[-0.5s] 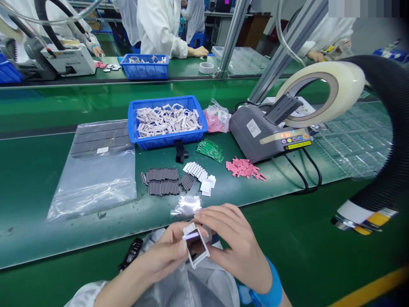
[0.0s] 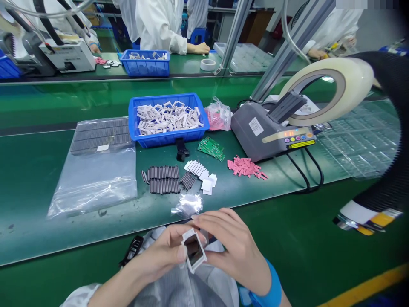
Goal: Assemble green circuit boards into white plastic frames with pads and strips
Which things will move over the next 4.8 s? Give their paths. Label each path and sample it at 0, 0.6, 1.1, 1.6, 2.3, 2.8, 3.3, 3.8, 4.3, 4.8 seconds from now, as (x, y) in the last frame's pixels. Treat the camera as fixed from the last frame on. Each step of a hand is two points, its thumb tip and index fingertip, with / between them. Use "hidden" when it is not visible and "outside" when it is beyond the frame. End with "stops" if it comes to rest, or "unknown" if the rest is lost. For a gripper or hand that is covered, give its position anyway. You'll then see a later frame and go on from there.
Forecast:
white plastic frame with dark screen: (194, 250) (199, 254) (195, 248) (157, 232) (218, 267) (262, 252) (327, 253) (315, 253) (266, 250) (271, 281)
white square backing pad: hidden hidden (208, 229) (175, 218) (230, 252) (312, 234) (341, 259) (337, 246) (329, 263) (333, 284)
left hand: (188, 252)/(201, 244) (194, 257)/(207, 246) (187, 249)/(202, 240) (146, 229)/(166, 219) (209, 260)/(225, 262) (259, 246)/(267, 244) (324, 241)/(334, 254) (310, 244)/(317, 252) (266, 246)/(270, 240) (267, 294)/(268, 259)
right hand: (198, 242)/(194, 225) (202, 240)/(197, 230) (207, 239)/(212, 226) (204, 208)/(201, 211) (242, 249)/(217, 239) (323, 237)/(306, 227) (338, 260)/(326, 250) (344, 248)/(321, 234) (350, 272)/(314, 245) (369, 293)/(317, 268)

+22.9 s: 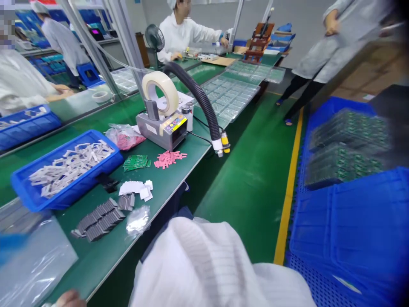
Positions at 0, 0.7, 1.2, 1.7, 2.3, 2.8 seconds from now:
white plastic frame with dark screen: hidden (94, 231) (112, 225) (125, 222) (123, 223) (126, 235)
white square backing pad: hidden (94, 230) (112, 225) (125, 221) (123, 223) (126, 234)
thin pink strip: hidden hidden hidden hidden (143, 210) (135, 237)

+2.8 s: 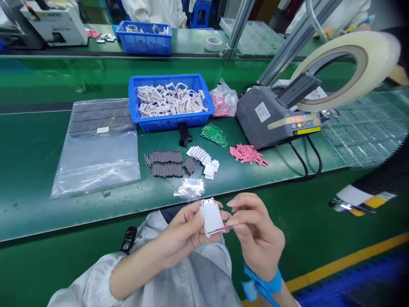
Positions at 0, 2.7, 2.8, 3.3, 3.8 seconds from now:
white plastic frame with dark screen: (212, 217) (219, 240) (222, 244) (216, 233) (230, 248)
white square backing pad: (212, 217) (219, 240) (222, 243) (216, 232) (230, 248)
thin pink strip: (221, 229) (229, 256) (231, 264) (227, 247) (245, 258)
left hand: (206, 213)/(219, 205) (216, 250)/(225, 225) (220, 254)/(230, 229) (212, 245)/(220, 217) (224, 261)/(233, 234)
right hand: (238, 221)/(228, 223) (226, 271)/(232, 265) (227, 271)/(227, 265) (222, 249)/(221, 250) (239, 261)/(253, 246)

